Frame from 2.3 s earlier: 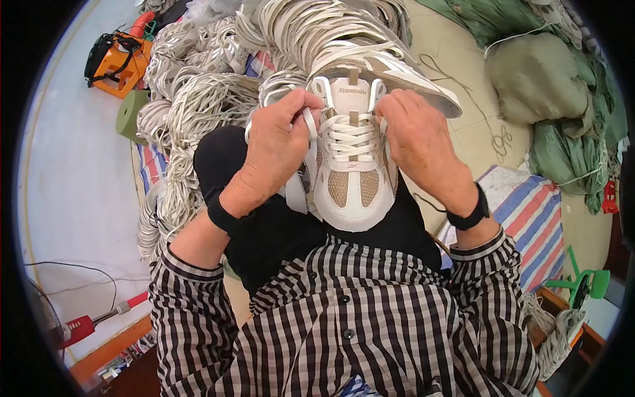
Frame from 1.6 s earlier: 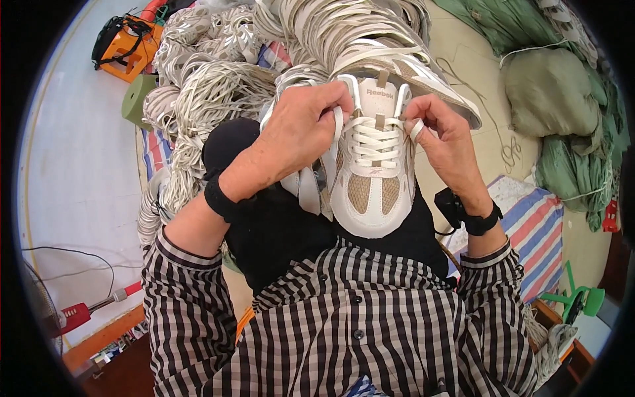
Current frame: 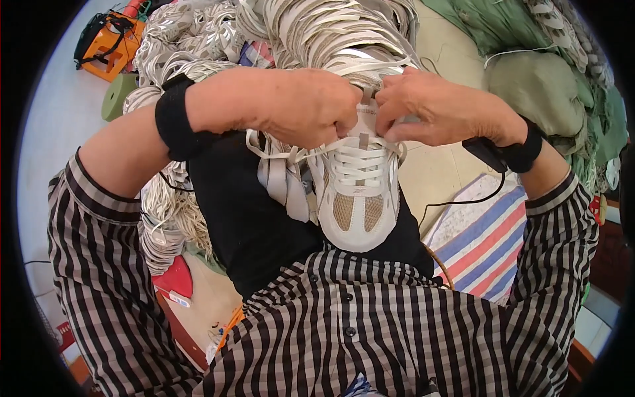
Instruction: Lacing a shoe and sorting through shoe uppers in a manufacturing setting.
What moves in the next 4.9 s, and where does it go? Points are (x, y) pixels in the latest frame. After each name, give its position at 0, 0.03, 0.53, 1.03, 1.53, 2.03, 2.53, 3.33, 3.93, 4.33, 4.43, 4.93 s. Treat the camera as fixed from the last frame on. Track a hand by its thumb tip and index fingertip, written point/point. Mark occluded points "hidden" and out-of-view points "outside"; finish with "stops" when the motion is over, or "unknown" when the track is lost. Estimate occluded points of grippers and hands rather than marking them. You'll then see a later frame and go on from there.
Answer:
white and beige sneaker upper: (358, 179) (358, 179) (358, 172) (358, 167) (365, 167) (368, 138) (361, 175) (361, 175) (361, 175) (361, 175) (361, 175) (351, 177)
flat white shoelace: (358, 159) (358, 159) (359, 152) (361, 149) (364, 142) (361, 139) (352, 217) (361, 138) (365, 140) (361, 143) (357, 144) (354, 138)
left hand: (326, 135)/(322, 125) (326, 136)/(322, 126) (343, 118)/(332, 113) (362, 126)/(357, 114) (351, 126)/(359, 121) (376, 226)/(391, 213) (436, 378)/(455, 370) (311, 139)/(311, 121) (295, 128)/(287, 136) (251, 143)/(249, 153) (228, 140)/(228, 151) (134, 113)/(132, 119)
right hand: (395, 146)/(396, 134) (392, 143)/(395, 135) (368, 96)/(370, 104) (362, 73)/(370, 84) (357, 79)/(363, 95) (350, 79)/(356, 95) (141, 88)/(151, 74) (404, 141)/(409, 139) (417, 123)/(417, 113) (442, 100)/(433, 94) (429, 110)/(421, 107) (387, 131)/(391, 133)

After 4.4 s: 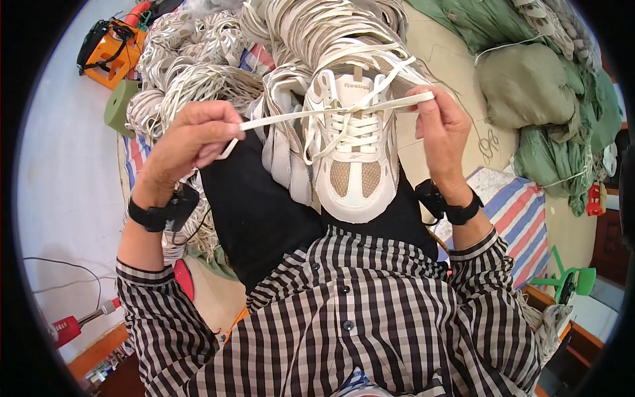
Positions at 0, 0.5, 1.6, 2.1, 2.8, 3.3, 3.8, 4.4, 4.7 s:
left hand: (237, 124)/(236, 134) (144, 105)/(142, 111) (323, 111)/(320, 112) (348, 106)/(352, 99) (306, 105)/(307, 95) (235, 89)/(230, 85) (129, 129)/(128, 132) (133, 149)/(135, 149) (134, 153)/(135, 156)
right hand: (420, 96)/(413, 94) (383, 117)/(387, 118) (372, 105)/(373, 95) (495, 144)/(496, 141) (501, 129)/(500, 125) (518, 162)/(516, 163) (517, 182)/(515, 176) (395, 99)/(395, 97) (392, 102)/(397, 101)

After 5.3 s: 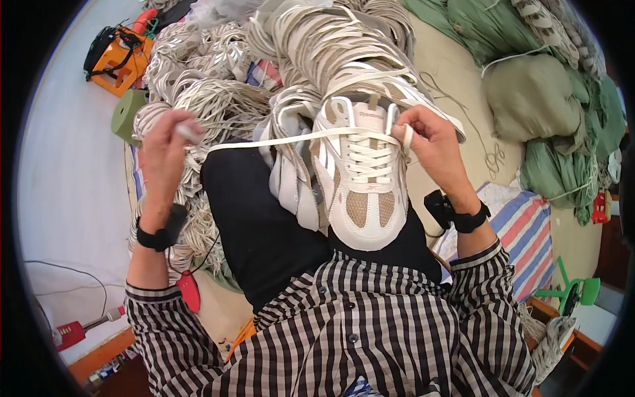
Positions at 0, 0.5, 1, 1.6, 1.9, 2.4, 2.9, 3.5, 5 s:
left hand: (185, 126)/(192, 120) (336, 122)/(338, 119) (338, 122)/(341, 116) (334, 126)/(330, 128) (329, 125)/(327, 128) (335, 126)/(336, 127) (328, 93)/(328, 100) (327, 128)/(327, 117) (376, 130)/(378, 130)
right hand: (395, 130)/(398, 130) (399, 129)/(404, 131) (400, 133)/(405, 134) (425, 123)/(417, 111) (374, 118)/(368, 111) (364, 129)/(361, 125) (454, 115)/(447, 106) (560, 119)/(563, 118) (398, 140)/(401, 141)

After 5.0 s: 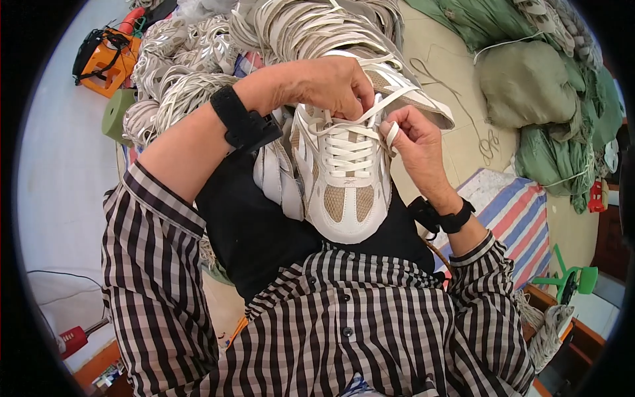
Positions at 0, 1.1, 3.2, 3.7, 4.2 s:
left hand: (357, 118)/(361, 117) (161, 118)/(156, 124) (332, 108)/(340, 99) (244, 112)/(250, 109) (187, 117)/(185, 117)
right hand: (381, 127)/(384, 128) (415, 97)/(393, 109) (400, 110)/(393, 98) (487, 109)/(483, 103) (509, 143)/(510, 142)

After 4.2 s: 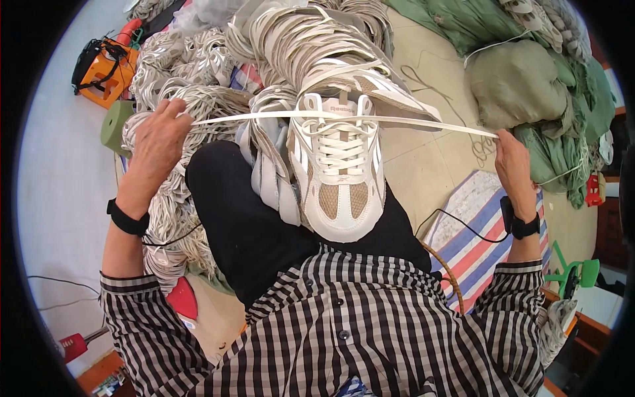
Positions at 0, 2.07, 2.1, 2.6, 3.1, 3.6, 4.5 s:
left hand: (183, 125)/(181, 126) (172, 135)/(177, 128) (176, 130)/(182, 125) (289, 99)/(292, 99) (307, 121)/(305, 122) (301, 110)/(311, 106) (300, 118)/(301, 120)
right hand: (499, 138)/(500, 138) (376, 113)/(376, 107) (376, 113)/(376, 107) (375, 118)/(371, 108) (373, 120)/(372, 111) (376, 122)/(371, 111) (355, 102)/(351, 97)

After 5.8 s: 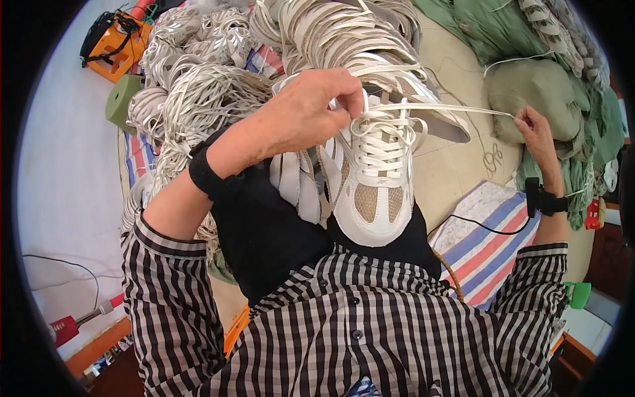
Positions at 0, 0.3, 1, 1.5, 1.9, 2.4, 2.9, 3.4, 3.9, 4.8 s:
white and beige sneaker upper: (377, 178) (378, 176) (374, 177) (373, 178) (376, 176) (376, 173) (372, 179) (368, 183) (361, 182) (368, 181)
flat white shoelace: (381, 144) (379, 141) (374, 143) (375, 146) (379, 144) (380, 143) (374, 147) (371, 151) (366, 148) (372, 146)
left hand: (343, 114)/(352, 108) (343, 111)/(357, 102) (369, 100)/(362, 100) (378, 93)/(375, 94) (374, 97)/(372, 99) (366, 78)/(370, 73) (387, 110)/(389, 114) (387, 120)/(387, 125) (376, 96)/(370, 89) (167, 116)/(165, 127)
right hand: (517, 120)/(522, 121) (485, 108)/(485, 100) (403, 106)/(401, 101) (399, 109)/(401, 105) (417, 108)/(420, 104) (441, 104)/(441, 95) (414, 126)/(409, 112) (403, 121)/(404, 121) (432, 95)/(408, 110) (414, 114)/(407, 119)

